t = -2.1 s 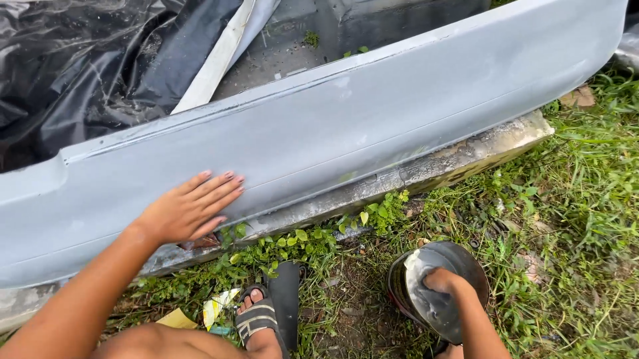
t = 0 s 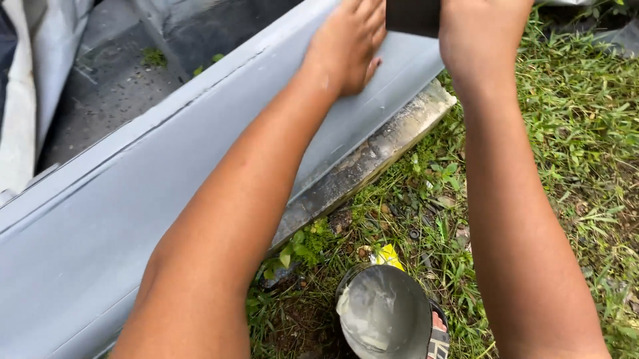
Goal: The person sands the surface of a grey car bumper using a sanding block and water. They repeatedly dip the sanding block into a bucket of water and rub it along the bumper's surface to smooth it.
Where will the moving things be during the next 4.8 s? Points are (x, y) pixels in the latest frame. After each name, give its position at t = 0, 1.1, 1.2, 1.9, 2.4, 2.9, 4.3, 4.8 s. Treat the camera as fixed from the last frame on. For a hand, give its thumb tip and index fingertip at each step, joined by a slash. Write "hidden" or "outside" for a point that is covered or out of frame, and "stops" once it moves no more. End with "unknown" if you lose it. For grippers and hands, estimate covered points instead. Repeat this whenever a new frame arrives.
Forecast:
black folded sandpaper with yellow backing: (412, 17) (378, 31) (392, 33) (343, 83) (400, 53) (409, 91) hidden outside
left hand: (387, 65)/(393, 17) (340, 99)/(352, 53) (367, 83)/(360, 42) (288, 163)/(277, 110) (336, 160)/(316, 99) (330, 123)/(307, 58) (213, 191)/(172, 144) (87, 263)/(46, 231)
right hand: (423, 3)/outside (405, 3)/(434, 5) (420, 6)/(456, 15) (364, 67)/(349, 62) (419, 41)/(409, 20) (424, 72)/(419, 58) unknown

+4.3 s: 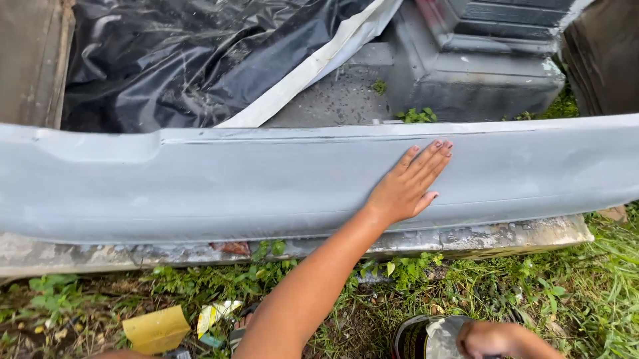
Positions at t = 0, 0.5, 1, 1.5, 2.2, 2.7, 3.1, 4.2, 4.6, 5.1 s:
black folded sandpaper with yellow backing: hidden (322, 133) (266, 111) (438, 224) (412, 242) (427, 244) (422, 249) (422, 266) (445, 269) (469, 286)
left hand: (439, 192)/(450, 154) (344, 186)/(341, 156) (101, 174)/(63, 145) (397, 190)/(400, 151) (268, 194)/(260, 160) (130, 202)/(76, 188) (363, 180)/(366, 141) (218, 199)/(216, 152) (362, 199)/(388, 154) (391, 193)/(423, 146)

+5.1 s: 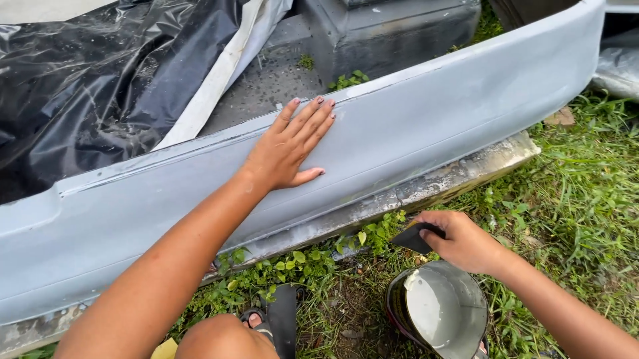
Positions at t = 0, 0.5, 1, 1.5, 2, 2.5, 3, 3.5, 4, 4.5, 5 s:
black folded sandpaper with yellow backing: (415, 237) (449, 236) (442, 238) (424, 246) (416, 277) (442, 289) (480, 291) (447, 292) (430, 289) (435, 292) (415, 289)
left hand: (323, 170)/(336, 115) (427, 138)/(448, 81) (460, 124)/(475, 64) (411, 169)/(428, 124) (287, 230)/(310, 191) (379, 200)/(398, 156) (481, 158)/(497, 114) (368, 202)/(388, 159) (289, 232)/(308, 190) (410, 164)/(429, 119) (395, 156)/(415, 114)
right hand: (426, 237)/(412, 242) (456, 234)/(443, 235) (451, 237)/(436, 240) (433, 248)/(420, 250) (422, 276)/(410, 279) (452, 289)/(439, 292) (489, 295)/(471, 296) (456, 294)/(444, 300) (436, 291)/(427, 295) (443, 294)/(428, 296) (422, 289)/(413, 297)

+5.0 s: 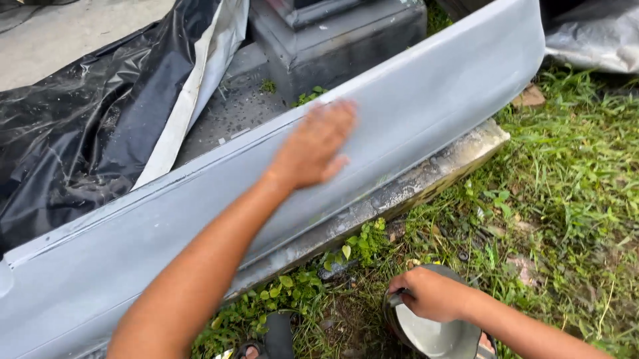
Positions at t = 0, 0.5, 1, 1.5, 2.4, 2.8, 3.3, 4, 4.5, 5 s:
black folded sandpaper with yellow backing: (396, 297) (386, 322) (388, 339) (397, 332) (416, 310) (421, 299) (413, 239) (394, 106) (357, 63) (389, 50)
left hand: (352, 166)/(363, 122) (342, 223)/(350, 181) (289, 185)/(283, 133) (396, 136)/(391, 79) (300, 189)/(297, 142) (290, 192)/(284, 142) (278, 189)/(275, 143) (283, 189)/(280, 141) (289, 188)/(283, 139) (290, 187)/(284, 139)
right hand: (403, 296)/(396, 305) (395, 317)/(386, 325) (399, 334)/(387, 342) (407, 331)/(393, 337) (424, 308)/(415, 307) (428, 304)/(420, 300) unknown

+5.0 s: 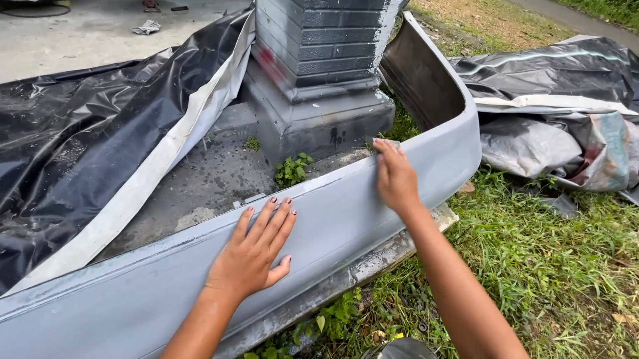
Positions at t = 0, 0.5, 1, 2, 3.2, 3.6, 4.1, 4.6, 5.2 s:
black folded sandpaper with yellow backing: (385, 146) (390, 141) (364, 154) (374, 151) (346, 160) (328, 172) (352, 164) (373, 162) (359, 159)
right hand: (382, 158)/(374, 145) (392, 154)/(383, 141) (371, 172)/(359, 158) (368, 164)/(363, 147) (345, 181)/(337, 167) (327, 194)/(318, 179) (347, 183)/(339, 170) (358, 177)/(357, 161) (353, 176)/(347, 162)

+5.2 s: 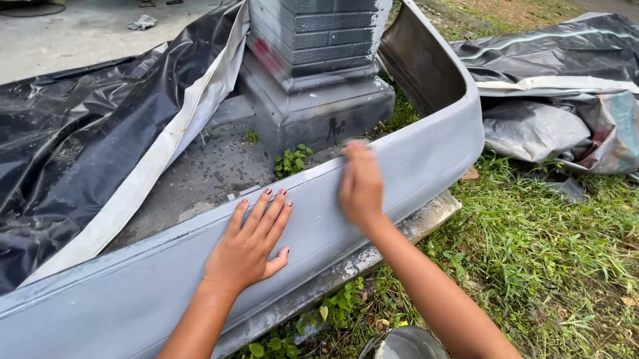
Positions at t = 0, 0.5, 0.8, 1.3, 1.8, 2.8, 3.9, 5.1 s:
black folded sandpaper with yellow backing: (355, 147) (372, 138) (359, 142) (365, 138) (353, 145) (372, 143) (382, 134) (332, 158)
left hand: (285, 248)/(290, 205) (285, 248)/(291, 204) (286, 248)/(291, 204) (286, 247)/(291, 204) (286, 247)/(291, 203) (286, 248)/(292, 205) (286, 247)/(291, 202) (243, 245)/(218, 198)
right hand: (350, 164)/(344, 150) (368, 154)/(363, 141) (358, 154)/(351, 141) (366, 153)/(360, 141) (353, 161)/(345, 150) (374, 161)/(365, 147) (388, 144)/(387, 132) (329, 176)/(334, 176)

